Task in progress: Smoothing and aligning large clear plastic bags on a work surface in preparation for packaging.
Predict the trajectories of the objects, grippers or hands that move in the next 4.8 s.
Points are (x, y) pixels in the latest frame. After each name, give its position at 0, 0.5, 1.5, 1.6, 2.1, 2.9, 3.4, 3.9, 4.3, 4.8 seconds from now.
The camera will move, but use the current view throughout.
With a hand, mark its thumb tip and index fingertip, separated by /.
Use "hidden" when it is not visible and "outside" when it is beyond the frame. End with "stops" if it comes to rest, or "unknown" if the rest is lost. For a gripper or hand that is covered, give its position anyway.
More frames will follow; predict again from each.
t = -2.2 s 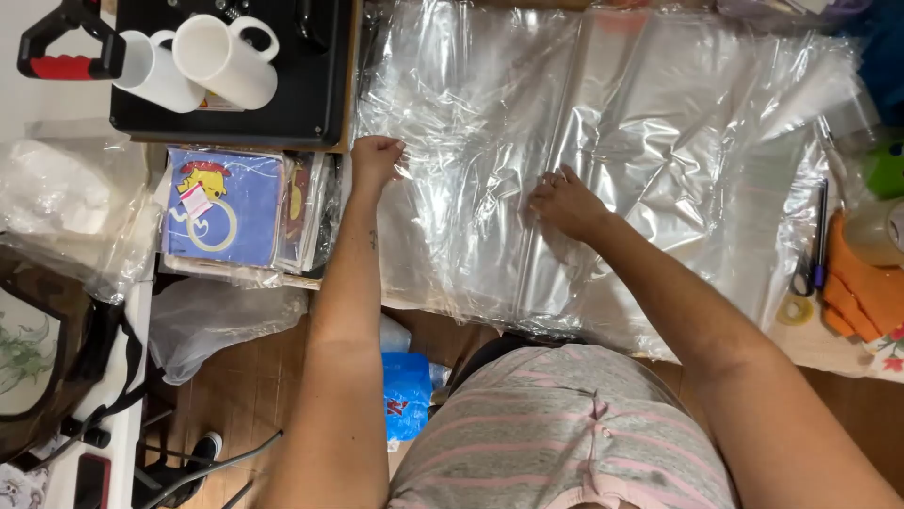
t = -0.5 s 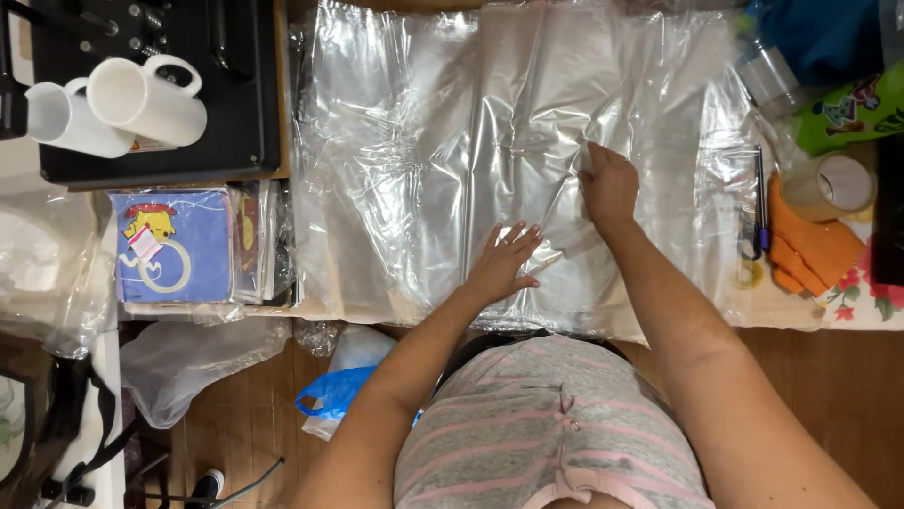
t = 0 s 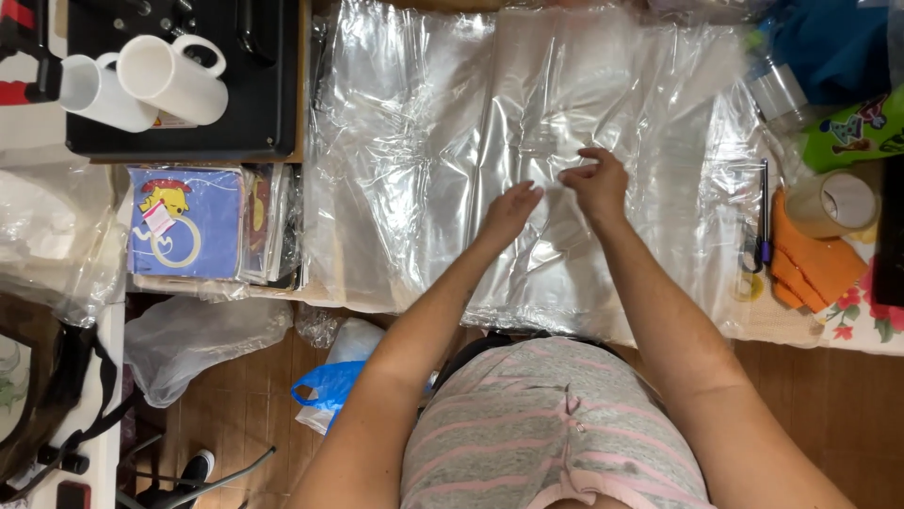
large clear plastic bags: (523, 170) (512, 166) (488, 160) (486, 160) (500, 163) (528, 164) stops
left hand: (544, 188)/(534, 183) (532, 158)/(511, 154) (328, 130)/(329, 119) (326, 134)/(325, 123) (318, 142)/(313, 124) (526, 252)/(531, 194) (528, 251)/(533, 194) (551, 174)/(550, 179) (528, 186)/(527, 186) (510, 243)/(517, 231)
right hand: (559, 180)/(577, 152) (511, 185)/(513, 177) (485, 208)/(471, 206) (480, 202)/(471, 205) (481, 200)/(479, 191) (572, 183)/(586, 150) (587, 178)/(626, 152) (534, 218)/(547, 180) (514, 221)/(550, 194) (542, 205)/(577, 208)

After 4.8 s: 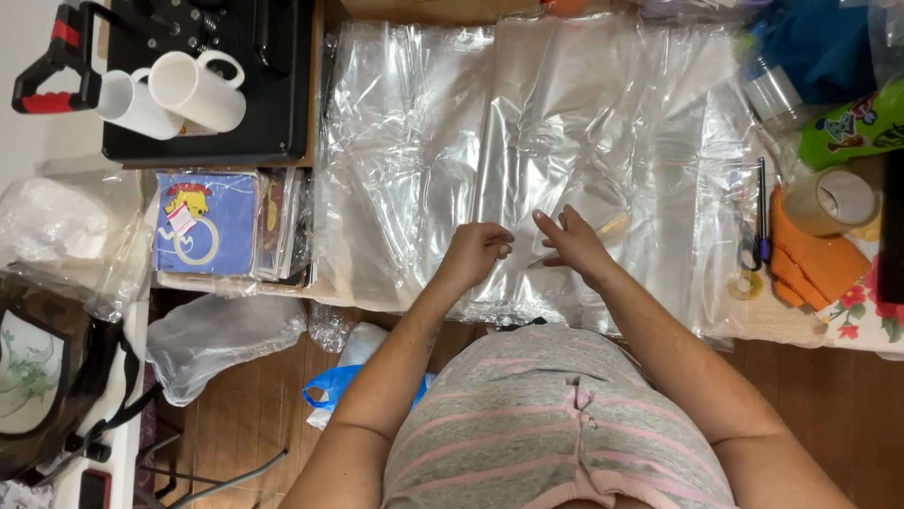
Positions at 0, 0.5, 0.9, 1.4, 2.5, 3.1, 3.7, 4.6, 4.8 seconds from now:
large clear plastic bags: (523, 174) (524, 174) (513, 175) (496, 176) (507, 175) (504, 177) stops
left hand: (504, 247)/(511, 236) (519, 242)/(519, 238) (470, 237)/(467, 234) (338, 273)/(340, 270) (550, 207)/(541, 210) (474, 205)/(476, 203) (333, 247)/(329, 245) (504, 208)/(506, 209) (483, 209)/(487, 211)
right hand: (531, 209)/(568, 213) (554, 224)/(547, 226) (594, 242)/(583, 242) (614, 248)/(604, 249) (536, 242)/(553, 245) (559, 239)/(570, 241) (614, 238)/(608, 244) (530, 236)/(551, 251) (549, 238)/(560, 254)

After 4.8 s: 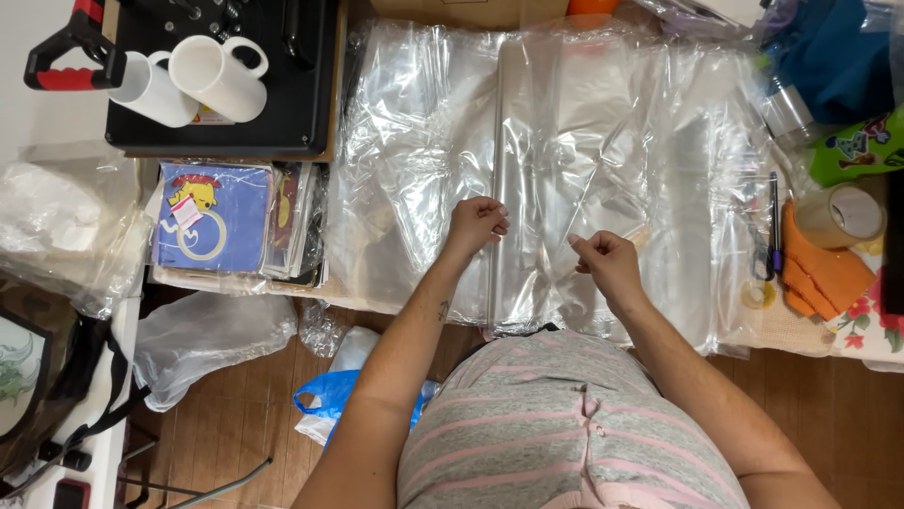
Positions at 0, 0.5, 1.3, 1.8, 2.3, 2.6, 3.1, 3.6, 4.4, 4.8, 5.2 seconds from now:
large clear plastic bags: (523, 181) (517, 181) (508, 181) (527, 182) (554, 185) (558, 184) (558, 184) (550, 186) (556, 186) (556, 187) (541, 186)
left hand: (504, 209)/(506, 211) (503, 207)/(492, 189) (355, 225)/(355, 218) (360, 227)/(360, 221) (548, 299)/(559, 241) (544, 296)/(558, 238) (579, 217)/(566, 216) (557, 223)/(549, 219) (607, 254)/(613, 244) (593, 251)/(580, 246) (480, 225)/(477, 217)
right hand: (569, 239)/(579, 256) (484, 270)/(483, 267) (500, 299)/(481, 262) (501, 258)/(510, 221) (557, 231)/(604, 194) (595, 237)/(645, 210) (583, 220)/(592, 203) (573, 222)/(584, 209) (613, 217)/(606, 219) (616, 220)/(616, 217) (632, 238)/(633, 230)

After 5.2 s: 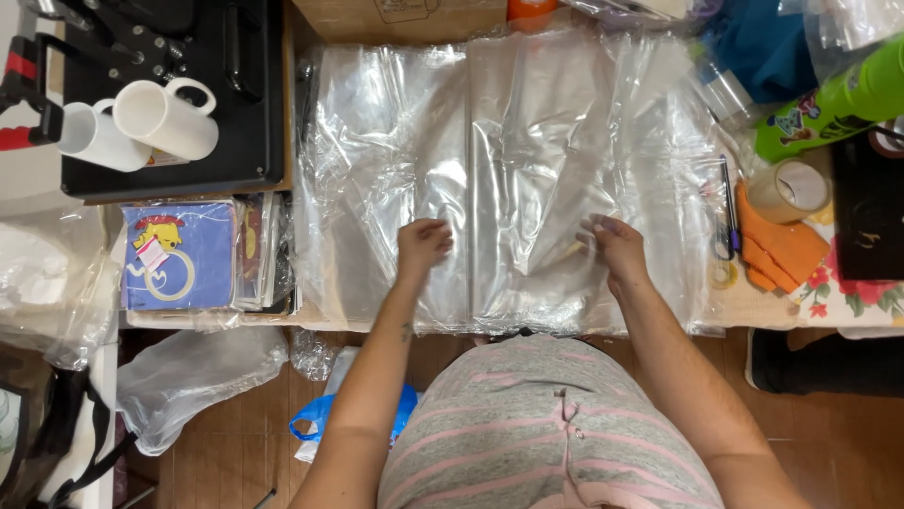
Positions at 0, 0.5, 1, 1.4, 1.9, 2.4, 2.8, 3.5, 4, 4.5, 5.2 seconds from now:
large clear plastic bags: (501, 184) (473, 191) (495, 189) (504, 189) (503, 190) (503, 190) (503, 190) (490, 191) (471, 190) stops
left hand: (447, 229)/(444, 221) (335, 287)/(332, 285) (535, 226)/(531, 218) (537, 244)/(538, 230) (549, 238)/(542, 223) (534, 242)/(529, 226) (544, 241)/(536, 220) (384, 263)/(378, 246) (339, 287)/(327, 281) (333, 267)/(326, 263) (330, 221)/(329, 221)
right hand: (595, 225)/(596, 217) (607, 231)/(607, 224) (525, 244)/(538, 204) (519, 270)/(545, 213) (528, 267)/(545, 207) (538, 253)/(559, 214) (536, 250)/(538, 227) (591, 257)/(596, 232) (598, 278)/(604, 253) (595, 229)/(626, 209) (602, 177)/(609, 179)

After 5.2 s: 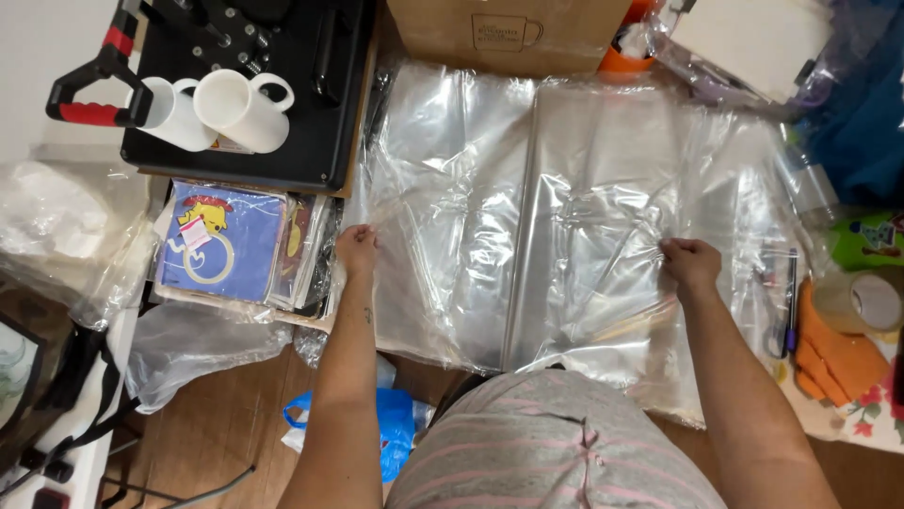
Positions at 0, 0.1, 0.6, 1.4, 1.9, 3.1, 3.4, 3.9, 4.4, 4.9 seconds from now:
large clear plastic bags: (530, 226) (536, 223) (543, 221) (645, 230) (637, 230) (659, 214) (656, 207) (662, 210) (648, 220) (634, 212)
left hand: (374, 224)/(374, 224) (372, 232)/(372, 231) (380, 227)/(359, 212) (542, 154)/(563, 166) (559, 151)/(589, 174) (546, 175)/(550, 159) (562, 178)/(567, 152) (650, 132)/(659, 94) (597, 119)/(598, 86) (553, 103)/(557, 103)
right hand: (664, 236)/(670, 238) (674, 244)/(679, 249) (688, 256)/(694, 261) (665, 252)/(688, 248) (667, 259)/(693, 256) (696, 178)/(714, 158) (715, 178)/(719, 160) (745, 127)/(735, 124) (754, 150)/(776, 152) (748, 139)/(768, 134)

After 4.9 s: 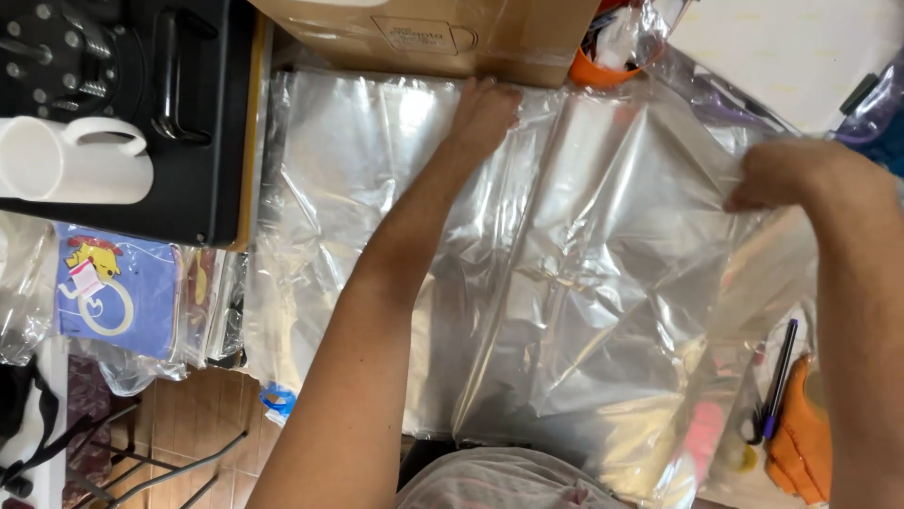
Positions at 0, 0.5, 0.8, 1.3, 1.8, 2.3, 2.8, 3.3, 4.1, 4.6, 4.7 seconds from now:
large clear plastic bags: (586, 276) (568, 281) (546, 286) (548, 285) (546, 327) (531, 349) (519, 316) (496, 292) (479, 285) (487, 271) (485, 270)
left hand: (505, 120)/(508, 121) (541, 357)/(556, 290) (547, 409)/(574, 345) (549, 390)/(566, 350) (585, 376)/(558, 353) (556, 400)/(554, 392) (546, 412)/(542, 387) (414, 346)/(417, 333) (319, 291)/(308, 272) (352, 171)/(343, 164) (347, 165)/(346, 163)
right hand: (732, 210)/(762, 203) (705, 171)/(738, 125) (578, 365)/(631, 317) (624, 321)/(673, 298) (616, 412)/(591, 360) (564, 444)/(582, 386) (555, 407)/(583, 385) (602, 392)/(596, 376) (605, 350)/(611, 345) (624, 263)/(639, 265) (635, 253)/(647, 256)

